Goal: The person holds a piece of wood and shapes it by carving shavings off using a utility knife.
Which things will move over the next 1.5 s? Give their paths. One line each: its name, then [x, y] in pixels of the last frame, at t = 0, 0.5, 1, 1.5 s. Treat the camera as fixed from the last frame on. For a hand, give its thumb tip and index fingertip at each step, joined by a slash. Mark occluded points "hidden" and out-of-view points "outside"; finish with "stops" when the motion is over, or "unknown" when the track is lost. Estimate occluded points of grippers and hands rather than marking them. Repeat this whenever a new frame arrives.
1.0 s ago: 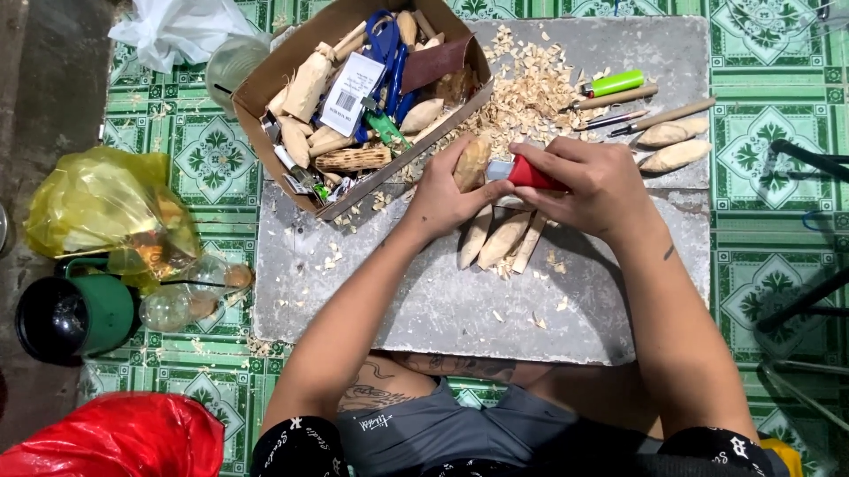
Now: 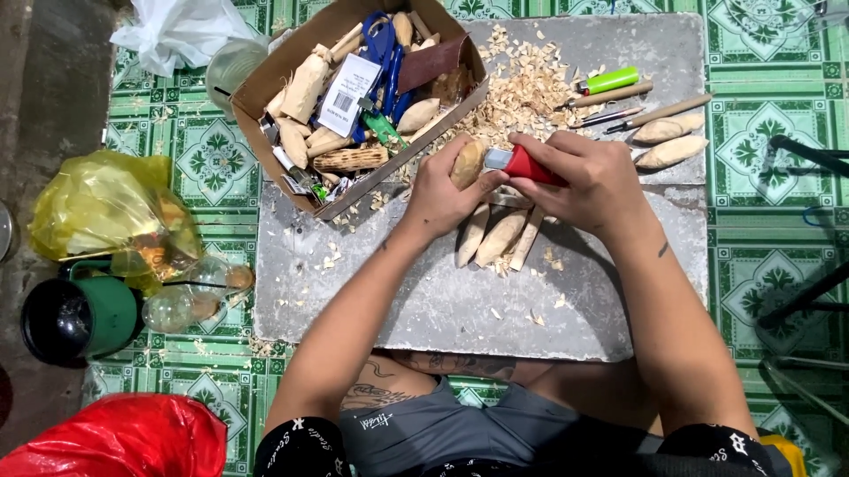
small carved wood piece: [467, 163] [470, 158] [464, 145] [459, 142]
red utility knife: [524, 163] [527, 151] [540, 128] [559, 113]
left hand: [509, 178]/[477, 174] [506, 159]/[491, 170] [483, 155]/[480, 157] [474, 143]/[473, 154]
right hand: [515, 178]/[516, 146] [519, 170]/[519, 134] [524, 149]/[528, 103] [559, 148]/[551, 64]

